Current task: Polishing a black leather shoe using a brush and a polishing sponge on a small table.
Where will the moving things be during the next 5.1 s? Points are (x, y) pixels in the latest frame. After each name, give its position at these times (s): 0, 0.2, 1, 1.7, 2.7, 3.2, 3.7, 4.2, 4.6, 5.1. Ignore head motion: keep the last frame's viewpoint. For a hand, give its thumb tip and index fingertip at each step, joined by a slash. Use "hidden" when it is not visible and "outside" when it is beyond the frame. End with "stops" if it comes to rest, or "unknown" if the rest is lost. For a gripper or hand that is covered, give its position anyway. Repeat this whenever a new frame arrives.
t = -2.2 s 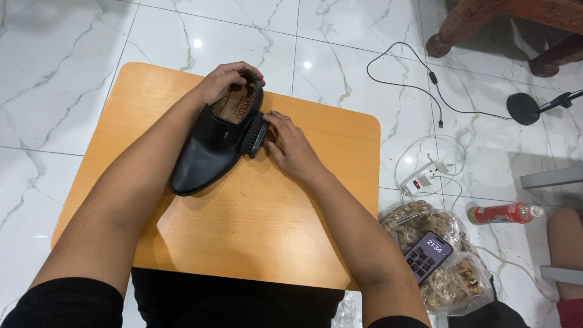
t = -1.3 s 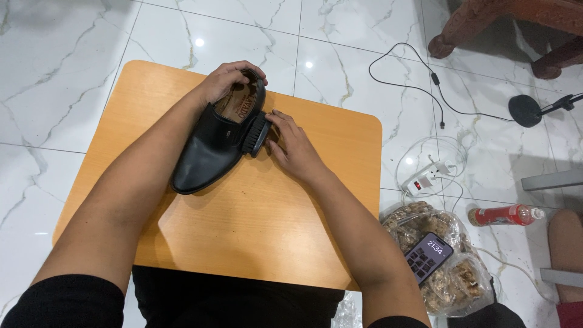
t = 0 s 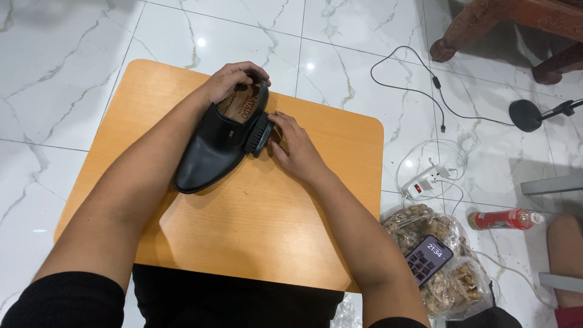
black shoe brush: (260, 135) (260, 135) (259, 135) (259, 135) (259, 134) (257, 137) (265, 131) (254, 146) (246, 140) (219, 168)
black leather shoe: (221, 135) (221, 135) (221, 135) (224, 137) (236, 130) (233, 132) (230, 135) (222, 137) (219, 136) (222, 133)
right hand: (272, 143)/(267, 118) (272, 142)/(267, 117) (272, 142)/(267, 117) (270, 143)/(269, 116) (267, 144)/(271, 115) (265, 146)/(268, 116) (274, 137)/(278, 122) (247, 158)/(248, 131) (240, 162)/(233, 139) (223, 170)/(208, 162)

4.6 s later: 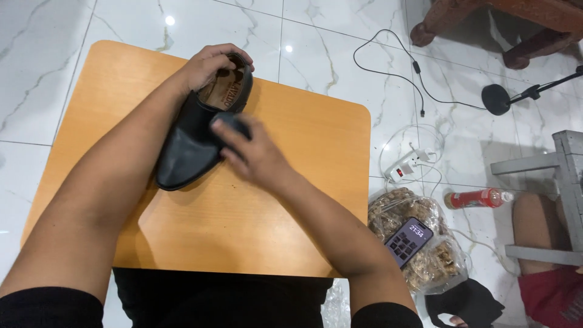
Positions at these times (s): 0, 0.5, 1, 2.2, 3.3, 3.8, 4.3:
black shoe brush: (230, 129) (204, 160) (255, 107) (245, 118) (219, 136) (216, 149) (197, 175)
right hand: (225, 153)/(217, 129) (208, 162)/(192, 154) (253, 123)/(243, 100) (251, 127)/(230, 116) (205, 152)/(214, 151) (226, 169)/(207, 167) (210, 184)/(196, 186)

